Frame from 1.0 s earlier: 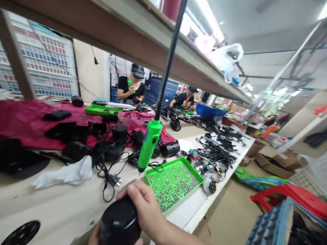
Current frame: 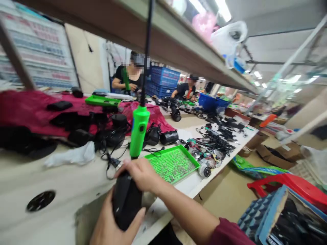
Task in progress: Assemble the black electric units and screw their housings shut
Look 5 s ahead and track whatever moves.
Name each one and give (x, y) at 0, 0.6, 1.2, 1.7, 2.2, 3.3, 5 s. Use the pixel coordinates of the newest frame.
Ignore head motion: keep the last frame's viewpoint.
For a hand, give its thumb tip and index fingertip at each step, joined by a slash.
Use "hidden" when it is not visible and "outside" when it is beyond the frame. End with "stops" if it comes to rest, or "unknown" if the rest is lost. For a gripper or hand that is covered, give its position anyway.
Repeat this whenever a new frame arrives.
black electric unit body with bracket and cord: (123, 199) (115, 198) (93, 208) (84, 164) hidden (114, 210) (111, 206)
black curved housing cover: (133, 201) (119, 198) (95, 197) (87, 160) hidden (117, 210) (126, 198)
left hand: (143, 203)/(120, 187) (120, 200)/(113, 191) (82, 209)/(97, 195) unknown
right hand: (124, 160)/(114, 181) (119, 153)/(107, 164) (109, 192)/(109, 178) (100, 194)/(110, 161) (120, 212)/(116, 203) (118, 201)/(114, 185) unknown

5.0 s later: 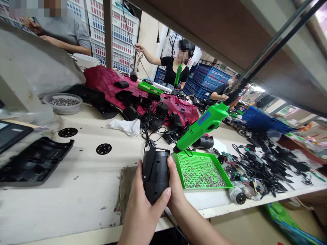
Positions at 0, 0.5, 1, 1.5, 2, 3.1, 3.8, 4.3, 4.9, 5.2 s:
black electric unit body with bracket and cord: (149, 176) (152, 176) (144, 186) (145, 189) (142, 187) (140, 182) (146, 181) (145, 178) stops
black curved housing cover: (160, 176) (162, 176) (154, 186) (158, 186) (155, 188) (159, 152) stops
left hand: (166, 183)/(138, 160) (165, 187)/(140, 166) (132, 165)/(138, 163) (138, 168)/(138, 163) (139, 165)/(137, 157) (126, 164)/(136, 161) (148, 191)/(137, 157) (150, 187)/(134, 153) (146, 186)/(132, 154) (145, 186)/(132, 154)

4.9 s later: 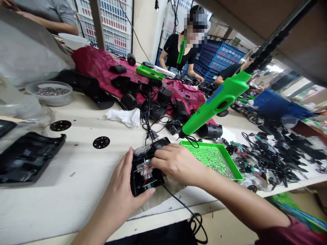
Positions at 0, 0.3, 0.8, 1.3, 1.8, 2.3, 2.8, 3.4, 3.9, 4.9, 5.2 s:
black electric unit body with bracket and cord: (146, 172) (146, 172) (146, 171) (144, 169) (141, 171) (139, 172) (139, 172) (138, 170) (140, 170) (133, 173) (132, 173)
black curved housing cover: (161, 144) (161, 144) (161, 144) (161, 144) (161, 144) (161, 144) (161, 144) (161, 144) (163, 151) (146, 168) (144, 169)
left hand: (148, 181)/(130, 149) (147, 181)/(129, 148) (148, 181)/(132, 149) (142, 174)/(133, 149) (143, 178)/(126, 150) (145, 178)/(124, 151) (144, 178)/(125, 150) (144, 177)/(122, 150) unknown
right hand: (151, 165)/(155, 166) (152, 164)/(155, 166) (151, 166)/(154, 166) (153, 165)/(156, 160) (164, 189)/(160, 179) (163, 183)/(156, 178) (163, 186)/(156, 182) (170, 174)/(166, 168) (162, 174)/(173, 146) (144, 193)/(154, 159) (142, 196)/(151, 160)

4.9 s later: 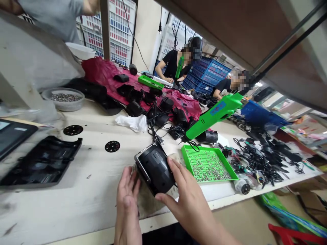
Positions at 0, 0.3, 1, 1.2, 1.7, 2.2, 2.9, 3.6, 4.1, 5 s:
black electric unit body with bracket and cord: (147, 174) (145, 174) (150, 173) (150, 172) (148, 171) (148, 172) (147, 170) (164, 173) (172, 182) (170, 187)
black curved housing cover: (157, 169) (156, 170) (163, 174) (163, 174) (161, 172) (161, 173) (160, 169) (172, 173) (185, 181) (182, 187)
left hand: (125, 189)/(124, 164) (127, 184)/(127, 163) (162, 163)/(142, 154) (164, 161)/(145, 152) (161, 160)/(150, 154) (167, 159)/(152, 155) (160, 155)/(153, 151) (176, 166)/(148, 148) (184, 194)/(168, 165) (180, 193)/(163, 167)
right hand: (158, 192)/(168, 159) (156, 195)/(165, 160) (162, 202)/(176, 167) (160, 203)/(177, 167) (164, 196)/(175, 163) (160, 198)/(174, 162) (163, 198)/(173, 161) (187, 185)/(169, 167) (196, 179)/(179, 144) (176, 159)/(168, 162)

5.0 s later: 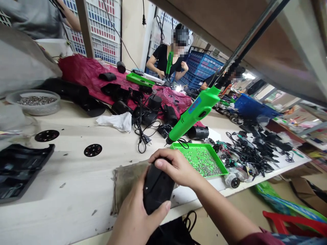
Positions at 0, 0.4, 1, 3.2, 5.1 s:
black electric unit body with bracket and cord: (153, 189) (154, 187) (154, 189) (138, 179) (137, 181)
black curved housing cover: (162, 189) (162, 186) (164, 189) (143, 180) (142, 181)
green electric screwdriver: (194, 114) (194, 114) (194, 114) (261, 137) outside
left hand: (162, 195)/(148, 168) (164, 193)/(146, 168) (163, 195)/(146, 173) (150, 178)/(138, 166) (142, 175)/(138, 168)
right hand: (153, 161)/(149, 164) (151, 158)/(147, 164) (159, 131)/(145, 152) (252, 146)/(216, 124) unknown

